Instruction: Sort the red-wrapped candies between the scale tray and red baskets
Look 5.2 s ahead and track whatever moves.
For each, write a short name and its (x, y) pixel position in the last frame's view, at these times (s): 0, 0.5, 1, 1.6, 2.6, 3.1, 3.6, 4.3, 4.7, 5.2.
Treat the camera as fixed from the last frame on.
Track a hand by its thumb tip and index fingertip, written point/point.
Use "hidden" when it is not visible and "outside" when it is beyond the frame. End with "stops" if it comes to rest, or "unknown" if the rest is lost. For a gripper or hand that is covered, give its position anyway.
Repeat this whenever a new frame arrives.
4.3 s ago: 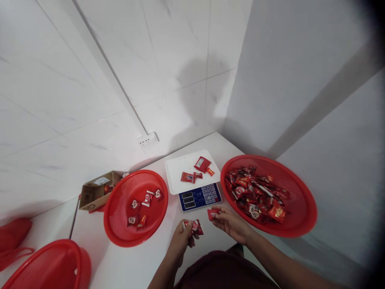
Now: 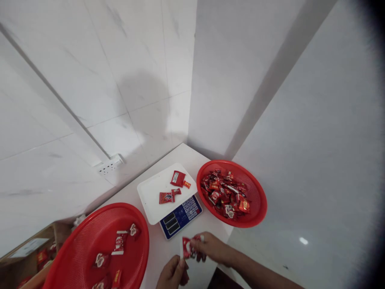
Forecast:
left hand: (184, 258)/(186, 272) (204, 236)/(202, 245) (204, 238)/(202, 245) (205, 234)/(202, 241) (206, 239)/(203, 245) (207, 240)/(204, 246) (206, 240)/(203, 246) stops
right hand: (188, 239)/(191, 255) (219, 195)/(215, 181) (224, 182)/(218, 181) (223, 196)/(219, 185) (231, 191)/(224, 186) (222, 212)/(215, 209) (226, 188)/(220, 182) (238, 176)/(234, 172) (235, 175)/(232, 171) (227, 180)/(223, 178)

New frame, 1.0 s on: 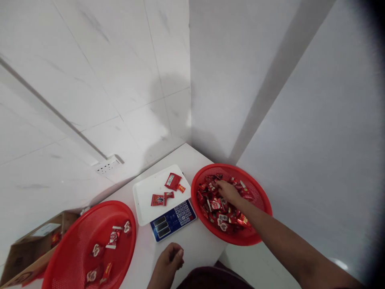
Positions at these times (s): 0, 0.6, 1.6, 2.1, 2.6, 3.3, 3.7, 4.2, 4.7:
right hand: (221, 188)/(215, 186) (218, 204)/(215, 191) (227, 200)/(220, 193) (215, 221)/(209, 216) (221, 196)/(217, 188) (235, 184)/(232, 178) (233, 183)/(231, 178) (223, 187)/(219, 185) (220, 189)/(217, 185)

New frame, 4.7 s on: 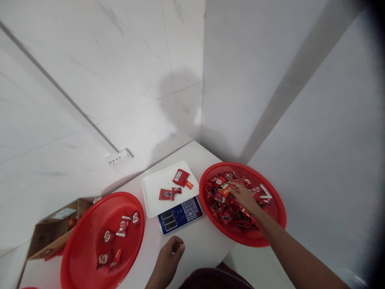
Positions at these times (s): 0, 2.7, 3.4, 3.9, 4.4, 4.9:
red plastic basket: (103, 243) (107, 256) (104, 255) (104, 255) (108, 254) (106, 257)
square red packet with black-and-white logo: (167, 194) (167, 194) (169, 195) (131, 224) (116, 239) (116, 239)
small narrow red candy: (177, 190) (177, 190) (177, 190) (177, 190) (179, 191) (160, 218)
small orange candy: (189, 185) (189, 185) (189, 185) (174, 198) (158, 212) (140, 227)
left hand: (183, 244)/(183, 245) outside/(54, 287) (165, 200)/(170, 188) (134, 221)/(122, 217) (150, 249)/(142, 240) (146, 253)/(143, 239)
right hand: (229, 188)/(226, 183) (215, 206)/(211, 201) (213, 203)/(209, 198) (182, 196)/(178, 188) (181, 190)/(177, 187) (139, 208)/(139, 195)

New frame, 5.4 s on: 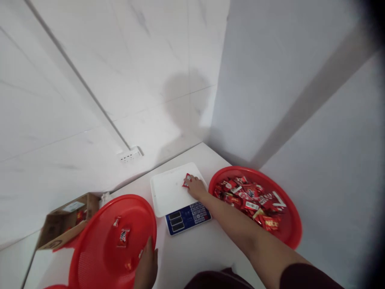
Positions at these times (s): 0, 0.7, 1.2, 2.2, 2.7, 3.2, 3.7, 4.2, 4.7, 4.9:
large red packet with barcode and gold emblem: (188, 180) (121, 257) stops
red candy with gold ends: hidden hidden hidden (211, 210) (184, 194) (178, 189) stops
small red candy: hidden hidden hidden hidden (223, 217) (211, 218) (207, 218) (203, 215) (199, 204) (191, 190)
left hand: (154, 250)/(151, 238) (155, 245)/(151, 236) (156, 245)/(150, 235) (218, 212)/(219, 217) (192, 199)/(181, 193) (218, 216)/(214, 213) (206, 212)/(202, 207) (209, 216)/(208, 211) (197, 214)/(188, 209) (193, 217)/(188, 213)
right hand: (189, 188)/(185, 179) (221, 201)/(218, 189) (233, 206)/(225, 202) (219, 206)/(209, 201) (219, 200)/(214, 201) (211, 204)/(209, 197) (212, 213)/(211, 208) (208, 214)/(208, 209) (199, 201)/(201, 201) (196, 195)/(197, 190)

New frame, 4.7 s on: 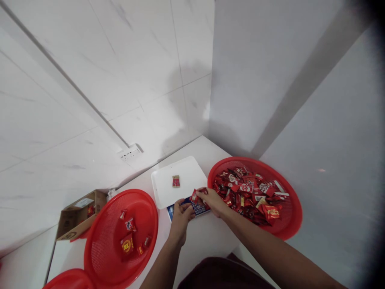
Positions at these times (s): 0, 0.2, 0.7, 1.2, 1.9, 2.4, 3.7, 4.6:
small red candy: (195, 195) (188, 182) (182, 182) stops
dark red candy with white print: hidden (197, 187) (180, 195) (185, 177) (191, 164) stops
red candy with pale gold picture: hidden hidden hidden hidden hidden hidden (208, 189) (190, 185)
dark red rectangular candy: hidden hidden hidden hidden hidden hidden (214, 191) (199, 180)
square red packet with black-and-white logo: hidden hidden hidden hidden hidden hidden (192, 200) (183, 212)
left hand: (192, 204)/(185, 200) (188, 207)/(185, 203) (182, 195)/(182, 195) (173, 185)/(173, 186) (182, 222)/(183, 221) (184, 224)/(184, 223) (193, 194)/(197, 194) (181, 206)/(185, 209)
right hand: (195, 192)/(196, 192) (192, 187)/(194, 182) (183, 196)/(184, 193) (187, 180)/(185, 177) (233, 203)/(225, 197) unknown

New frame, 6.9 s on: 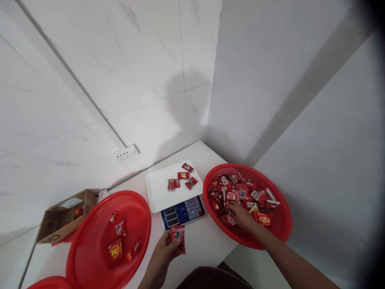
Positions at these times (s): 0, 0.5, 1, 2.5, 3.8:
square red packet with black-and-white logo: (177, 239) (178, 237) (182, 237) (181, 236) (184, 235)
right hand: (233, 215)/(225, 213) (238, 201)/(229, 200) (216, 199)/(212, 192) (236, 207)/(227, 210) (216, 190)/(216, 195)

